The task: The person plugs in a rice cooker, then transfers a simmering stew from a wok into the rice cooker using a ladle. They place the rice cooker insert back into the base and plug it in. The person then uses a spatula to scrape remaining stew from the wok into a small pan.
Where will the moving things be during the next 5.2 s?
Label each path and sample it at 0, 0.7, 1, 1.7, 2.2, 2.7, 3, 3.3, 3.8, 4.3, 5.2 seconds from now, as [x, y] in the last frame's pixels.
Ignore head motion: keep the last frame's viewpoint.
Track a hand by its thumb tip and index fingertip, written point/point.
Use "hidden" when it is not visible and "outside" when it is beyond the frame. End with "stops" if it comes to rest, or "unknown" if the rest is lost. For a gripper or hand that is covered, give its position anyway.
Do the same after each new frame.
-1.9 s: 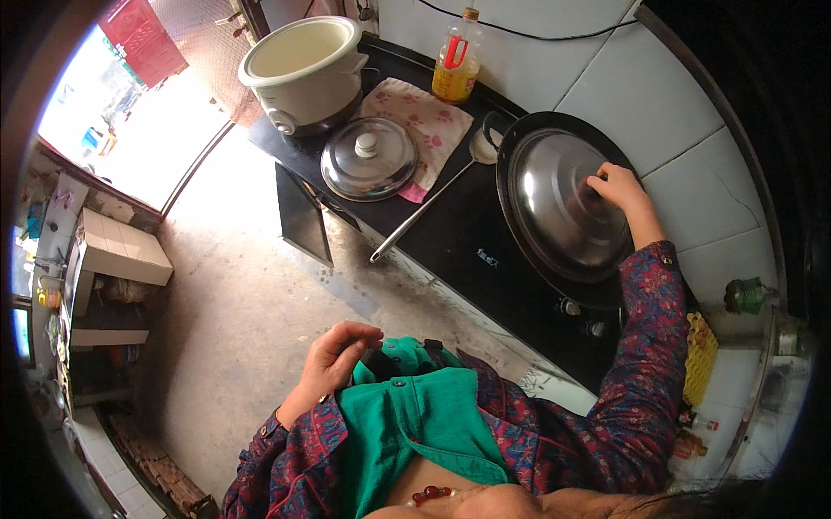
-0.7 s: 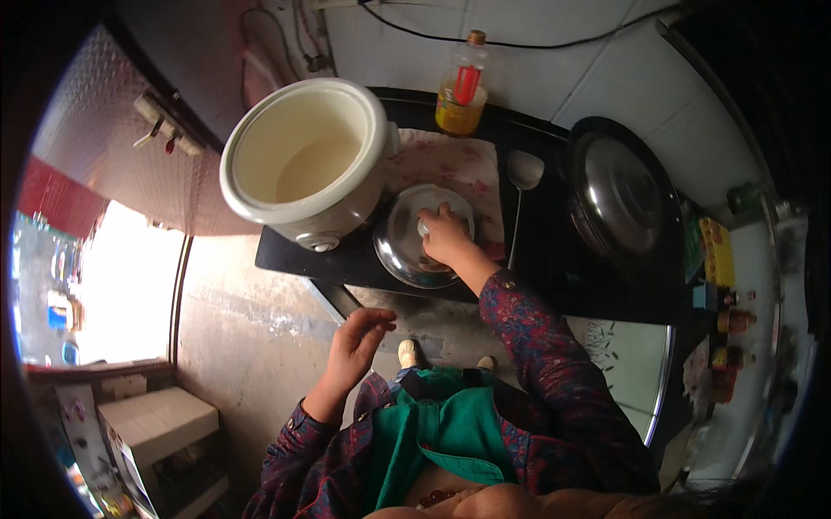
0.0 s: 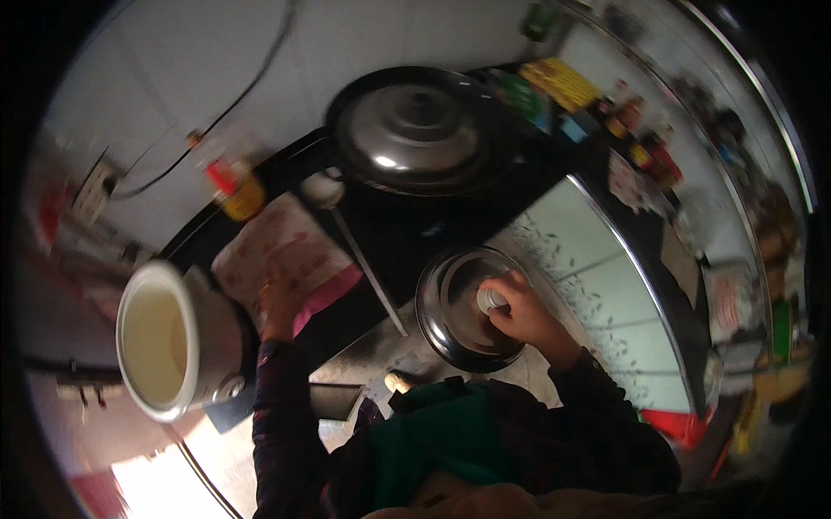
small steel lid with white knob: [475, 309] [623, 321] [656, 337] [661, 264] [634, 216] [632, 203] stops
pink paw-print cloth: [286, 262] [370, 270] [575, 249] [635, 186] [612, 164] stops
long metal spatula: [353, 247] [353, 247] [353, 247] [353, 247] [353, 247] [353, 247] [353, 247] [353, 247] [353, 247] [356, 254] [269, 293]
left hand: [296, 281]/[282, 262] [354, 277]/[336, 249] [583, 234]/[586, 210] [638, 180]/[636, 170] [598, 221]/[596, 208] [592, 324]/[581, 315] [588, 343]/[579, 332] [564, 368]/[553, 355] [494, 442]/[479, 433] [440, 454]/[424, 447] [290, 454]/[272, 444]
right hand: [494, 311]/[486, 289] [622, 327]/[627, 308] [655, 346]/[661, 330] [663, 273]/[666, 261] [631, 219]/[633, 208] [632, 198]/[637, 182] [635, 204]/[639, 190] [618, 221]/[618, 206] [467, 319]/[450, 304] [372, 307]/[367, 296] [312, 332]/[301, 327]

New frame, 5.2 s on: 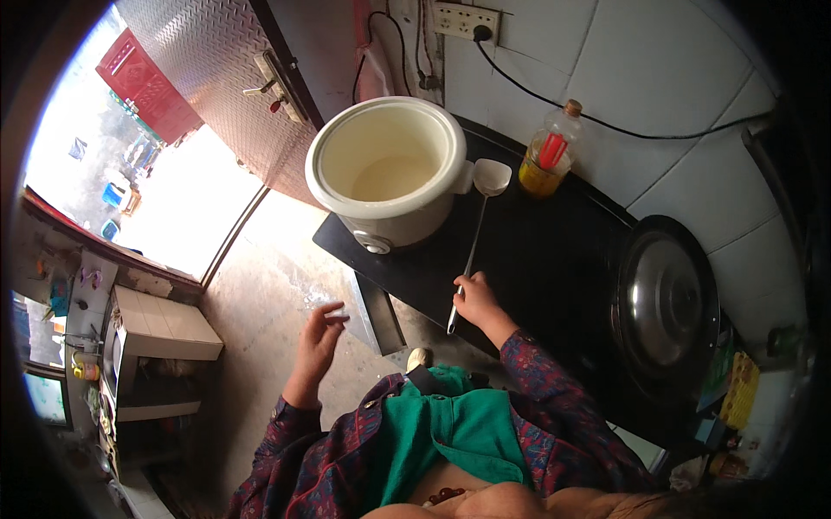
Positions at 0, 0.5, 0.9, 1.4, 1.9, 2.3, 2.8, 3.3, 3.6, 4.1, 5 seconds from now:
pink paw-print cloth: [686, 478] [686, 478] [686, 478] [686, 478] [686, 478] [684, 469] [710, 490] [695, 511] [636, 496] [562, 311] [518, 286]
left hand: [339, 325]/[341, 304] [294, 176]/[296, 163] [287, 157]/[286, 143] [383, 219]/[397, 209] [579, 451]/[587, 435] [612, 483]/[611, 471] [640, 495]/[651, 490] [648, 491]/[688, 471] [604, 478]/[622, 467] [504, 271]/[543, 259] [465, 321]/[473, 307]
right hand: [457, 296]/[457, 284] [490, 200]/[485, 185] [448, 268]/[449, 247] [588, 449]/[590, 442] [672, 473]/[682, 471] [681, 464]/[686, 468] [721, 502]/[728, 496] outside/[721, 503] [652, 508]/[672, 473] [623, 326]/[614, 308] [542, 379]/[546, 360]

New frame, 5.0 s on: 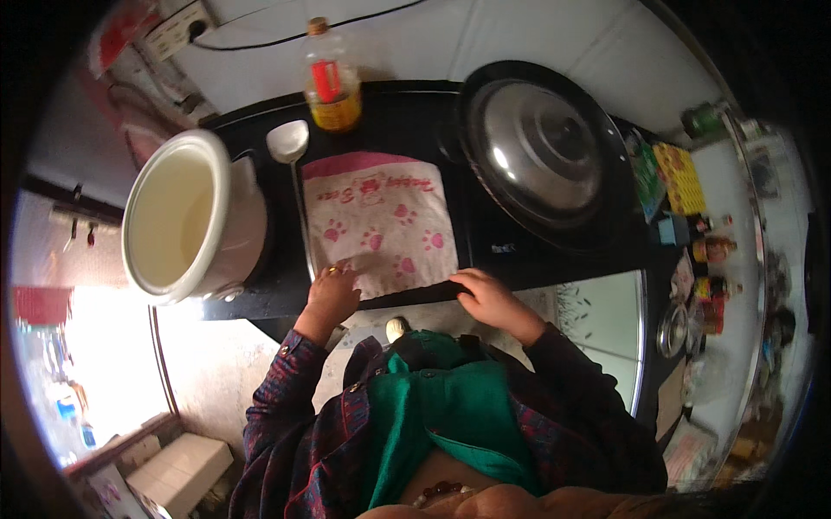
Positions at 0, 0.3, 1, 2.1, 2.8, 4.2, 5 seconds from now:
white ceramic cooker insert: [175, 217] [175, 217] [175, 217] [191, 209] [141, 206] [385, 239] [401, 236]
left hand: [355, 291]/[353, 273] [404, 288]/[407, 262] [434, 295]/[428, 273] [133, 258]/[135, 252] [83, 252]/[84, 234] [308, 273]/[302, 248] [274, 337]/[262, 314]
right hand: [460, 296]/[451, 276] [572, 279]/[572, 269] [576, 230]/[576, 207] [290, 190]/[274, 178] [212, 138]/[194, 125] [503, 263]/[494, 229] [564, 121]/[562, 110]

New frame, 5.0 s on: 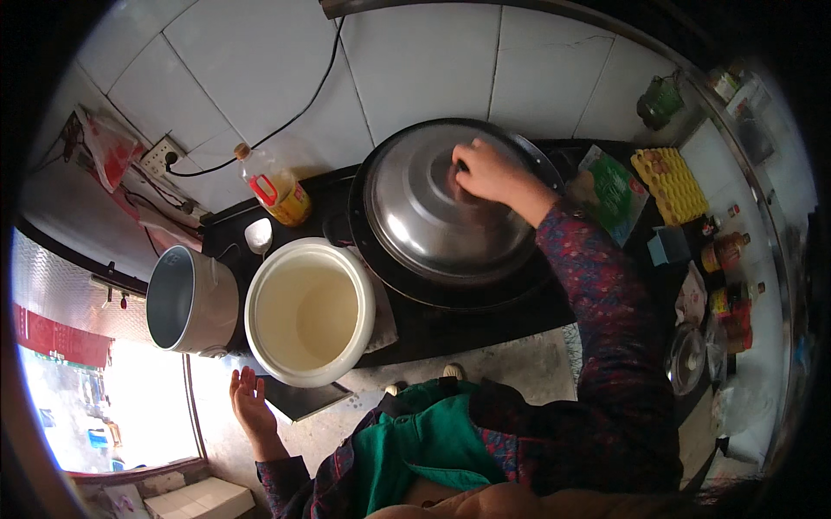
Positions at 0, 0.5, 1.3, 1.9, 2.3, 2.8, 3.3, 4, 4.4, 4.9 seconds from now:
large steel wok lid: [452, 201] [726, 375] outside outside outside outside stops
left hand: [238, 386]/[235, 370] [220, 395]/[214, 363] outside outside outside outside outside outside outside [374, 497]/[370, 479]
right hand: [459, 173]/[458, 161] [726, 418]/[728, 401] outside outside outside outside outside outside [554, 497]/[553, 483] [558, 428]/[550, 414]

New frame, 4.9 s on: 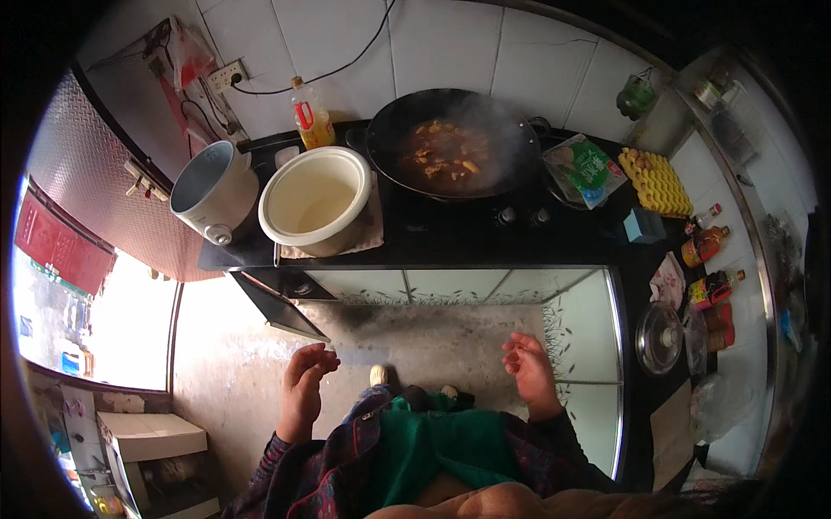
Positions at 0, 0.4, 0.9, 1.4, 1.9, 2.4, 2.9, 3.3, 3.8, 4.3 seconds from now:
left hand: [320, 369]/[322, 347] [283, 327]/[285, 310] [278, 425]/[272, 411] [243, 500]/[234, 491] outside outside outside unknown
right hand: [519, 350]/[512, 336] [444, 317]/[436, 307] [362, 325]/[353, 327] [247, 398]/[246, 401] [196, 489]/[199, 492] [166, 506]/[169, 509] [150, 513]/[154, 516] outside outside outside

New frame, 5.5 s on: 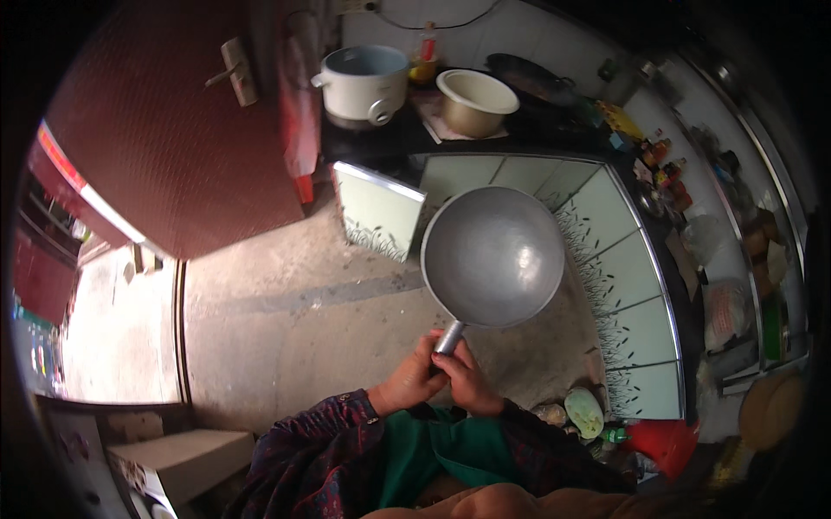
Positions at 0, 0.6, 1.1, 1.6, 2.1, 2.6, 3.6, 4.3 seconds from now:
large metal ladle: [492, 258] [621, 135] [590, 67] [563, 64] [553, 67] [548, 68] [533, 50] [503, 57]
left hand: [449, 371]/[446, 335] [471, 151]/[462, 142] [453, 112]/[442, 109] [452, 116]/[434, 113] [467, 100]/[439, 96] [471, 99]/[444, 94] [454, 115]/[425, 113] [462, 119]/[434, 115]
right hand: [440, 355]/[433, 333] [608, 204]/[606, 197] [602, 118]/[603, 111] [585, 99]/[582, 86] [568, 102]/[560, 95] [565, 99]/[555, 99] [568, 83]/[552, 82] [532, 98]/[518, 82]

